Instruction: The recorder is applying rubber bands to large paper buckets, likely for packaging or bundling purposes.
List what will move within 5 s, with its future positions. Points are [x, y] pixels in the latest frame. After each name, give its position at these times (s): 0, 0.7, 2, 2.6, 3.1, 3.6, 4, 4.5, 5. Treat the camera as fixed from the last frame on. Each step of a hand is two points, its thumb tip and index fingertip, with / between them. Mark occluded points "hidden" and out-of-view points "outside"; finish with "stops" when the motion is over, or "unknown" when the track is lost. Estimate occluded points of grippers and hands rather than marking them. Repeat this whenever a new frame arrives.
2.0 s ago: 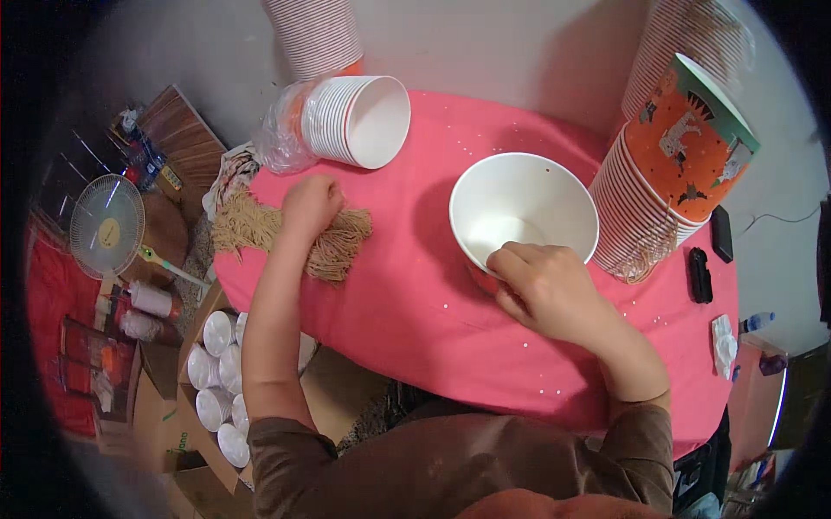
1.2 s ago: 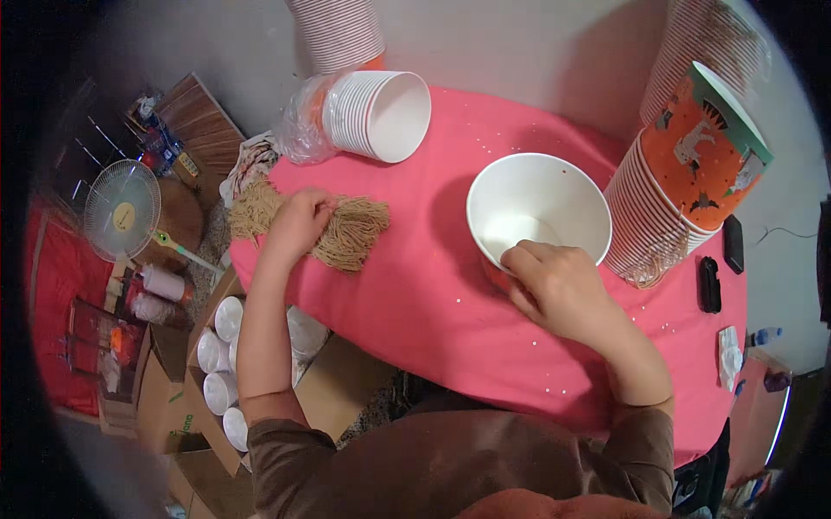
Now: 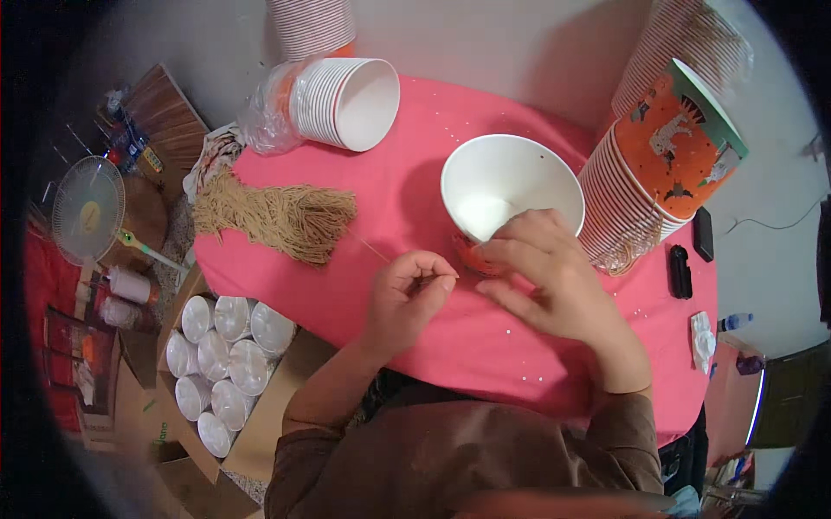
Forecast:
orange printed paper bucket: [510, 202] [510, 201] [527, 208] stops
piece of tan twine: [387, 258] [384, 252] [535, 230] [544, 246] [519, 242] [554, 273] [526, 289] [513, 302] [511, 301]
left hand: [449, 278]/[449, 278] [460, 261]/[453, 262] [400, 250]/[404, 239] [431, 281]/[450, 260] [449, 233]/[456, 228] [474, 236]/[481, 235] [472, 234]/[480, 229] [464, 244]/[470, 240] [470, 253]/[468, 248]
right hand: [493, 284]/[487, 250] [521, 248]/[524, 240] [686, 215]/[689, 210] [595, 256]/[599, 231] [548, 255]/[546, 245] [521, 204]/[520, 195] [518, 228]/[522, 221] [488, 243]/[492, 231] [489, 243]/[494, 243]

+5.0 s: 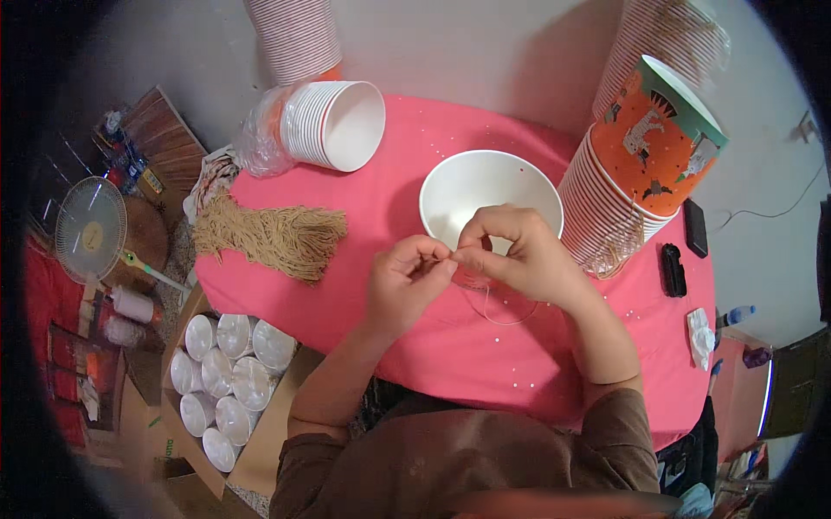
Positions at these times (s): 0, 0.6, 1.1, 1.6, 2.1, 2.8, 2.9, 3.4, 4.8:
orange printed paper bucket: [490, 215] [490, 215] [490, 215] [490, 215] [490, 215] [490, 215] [490, 215] [490, 215] [464, 228]
piece of tan twine: [490, 309] [481, 309] [492, 305] [495, 301] [503, 296] [478, 240] [489, 233] [499, 225] [487, 213]
left hand: [449, 265]/[446, 261] [446, 258]/[443, 256] [436, 254]/[439, 256] [438, 257]/[444, 254] [435, 266]/[437, 264] [438, 258]/[436, 254] [437, 260]/[433, 257] [452, 297]/[454, 267] [410, 297]/[415, 301]
right hand: [463, 255]/[468, 254] [460, 255]/[477, 254] [462, 261]/[461, 254] [469, 254]/[473, 247] [479, 249]/[480, 237] [505, 252]/[501, 232] [522, 240]/[520, 224] [528, 230]/[527, 216] [519, 205]/[513, 184]

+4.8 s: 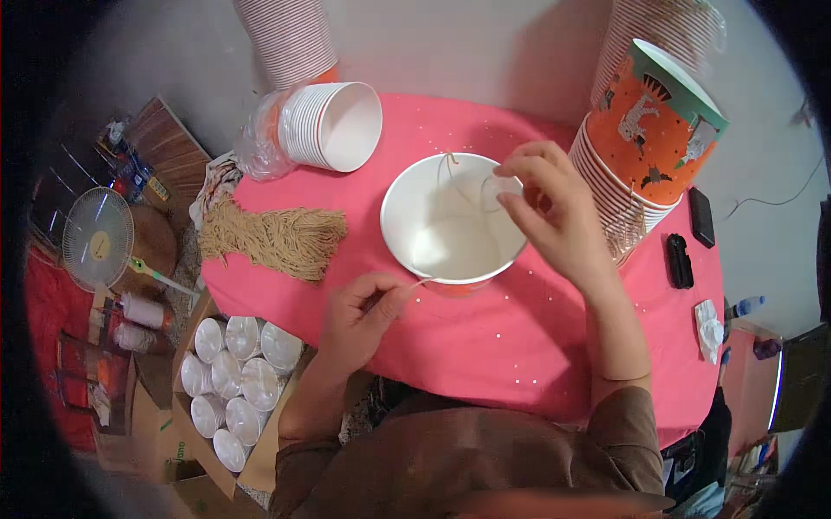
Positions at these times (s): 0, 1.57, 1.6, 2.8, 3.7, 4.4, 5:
orange printed paper bucket: [453, 223] [466, 212] [465, 212] [481, 218] [466, 223] stops
piece of tan twine: [478, 208] [446, 214] [445, 214] [474, 212] [460, 229] [465, 209] [463, 210]
left hand: [405, 294]/[411, 298] [432, 298]/[441, 282] [432, 298]/[440, 282] [441, 280]/[435, 267] [414, 247]/[417, 242] [404, 240]/[414, 241] [411, 255]/[416, 251]
right hand: [510, 198]/[503, 177] [481, 281]/[479, 277] [481, 282]/[479, 277] [468, 283]/[465, 267] [445, 251]/[446, 243] [436, 251]/[430, 238] [433, 248]/[440, 240]

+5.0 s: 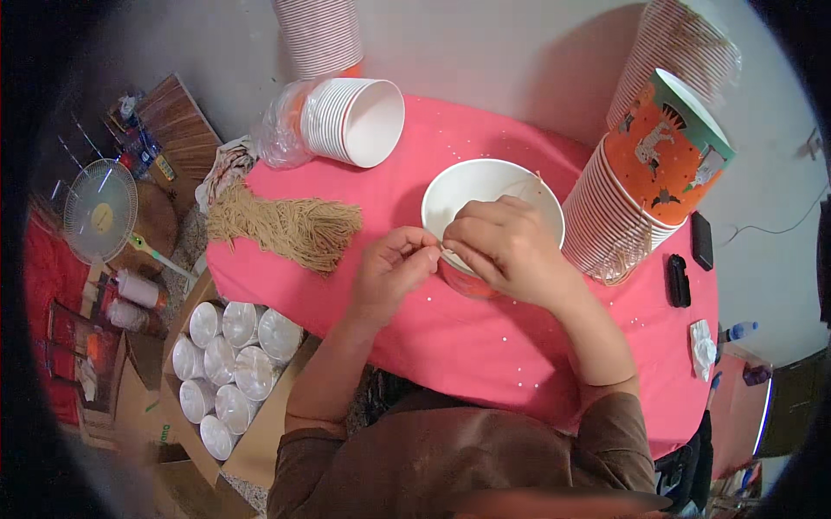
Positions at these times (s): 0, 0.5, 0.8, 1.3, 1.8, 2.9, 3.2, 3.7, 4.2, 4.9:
orange printed paper bucket: [491, 226] [491, 226] [491, 226] [491, 226] [491, 226] [491, 226] [481, 223] [481, 227] [482, 226] [513, 226]
piece of tan twine: [487, 214] [489, 217] [493, 215] [501, 217] [506, 217] [492, 204] [492, 205] [494, 208] [485, 215] [540, 214]
left hand: [432, 254]/[437, 250] [440, 261]/[443, 253] [443, 266]/[440, 261] [439, 264]/[437, 260] [431, 256]/[429, 256] [431, 264]/[439, 258] [428, 271]/[434, 259] [438, 256]/[436, 251] [439, 261]/[437, 258] [469, 268]/[475, 234]
right hand: [457, 248]/[465, 241] [457, 254]/[461, 248] [455, 257]/[463, 252] [449, 264]/[470, 275] [450, 262]/[450, 255] [478, 249]/[477, 237] [484, 250]/[478, 235] [479, 261]/[473, 243] [477, 263]/[477, 248] [572, 212]/[582, 208]

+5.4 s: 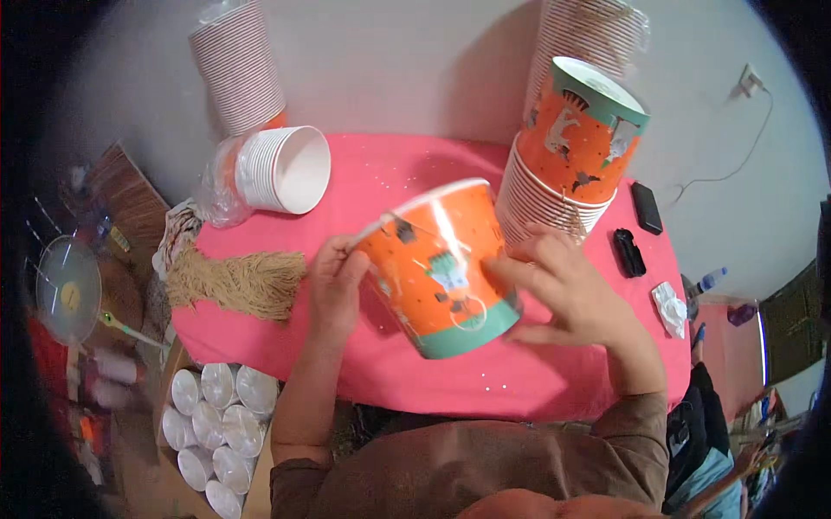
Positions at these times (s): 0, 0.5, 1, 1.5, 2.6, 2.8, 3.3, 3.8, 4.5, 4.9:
orange printed paper bucket: [438, 269] [613, 83] [592, 98] [583, 126] stops
piece of tan twine: [435, 247] [501, 216] [570, 186] [563, 212] hidden hidden hidden hidden hidden hidden
orange printed paper bucket: [300, 170] [300, 170] [300, 170] [300, 170] [302, 166] [298, 172] [334, 181] [349, 196] [420, 185] [429, 180]
stack of paper buckets in plastic sleeve: [255, 173] [255, 173] [255, 173] [255, 173] [255, 173] [251, 180] [262, 193] [281, 191] [299, 174] [293, 174]
left hand: [362, 255]/[366, 248] [381, 246]/[380, 234] [380, 256]/[383, 246] [382, 259]/[386, 252] [294, 238]/[290, 230] [297, 244]/[291, 232] [281, 233]/[252, 221] [271, 176]/[253, 172] [317, 171]/[287, 141] [385, 237]/[371, 185]
right hand: [517, 319]/[493, 269] [726, 68]/[712, 41] [645, 45]/[638, 62] [633, 81]/[627, 98] [287, 214]/[289, 195] [288, 220]/[287, 216] [328, 234]/[332, 226] [341, 254]/[353, 240] [449, 232]/[443, 217] [447, 229]/[439, 208]

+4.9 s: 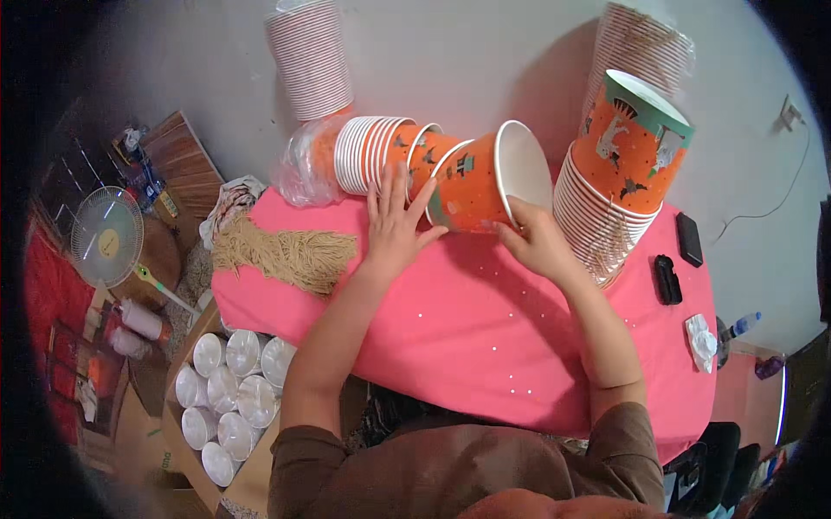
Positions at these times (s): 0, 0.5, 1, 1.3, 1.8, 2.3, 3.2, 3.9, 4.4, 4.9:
orange printed paper bucket: [488, 179] [470, 231] [471, 251] [468, 257] [481, 243] [486, 260] [485, 257] [464, 256] [469, 258] [473, 257]
left hand: [439, 231]/[433, 179] [400, 211]/[416, 172] [407, 247]/[409, 216] [404, 251]/[409, 221] [380, 248]/[396, 235] [351, 267]/[348, 261] [327, 250]/[327, 248] [434, 311]/[435, 303] [442, 301]/[438, 299] [446, 299]/[441, 294]
right hand: [499, 229]/[495, 209] [506, 250]/[500, 235] [503, 311]/[486, 296] [534, 290]/[515, 272] [513, 281]/[506, 272] [488, 325]/[484, 313] [484, 325]/[484, 312] [473, 291]/[478, 276] [468, 288]/[473, 281] [465, 290]/[462, 285]

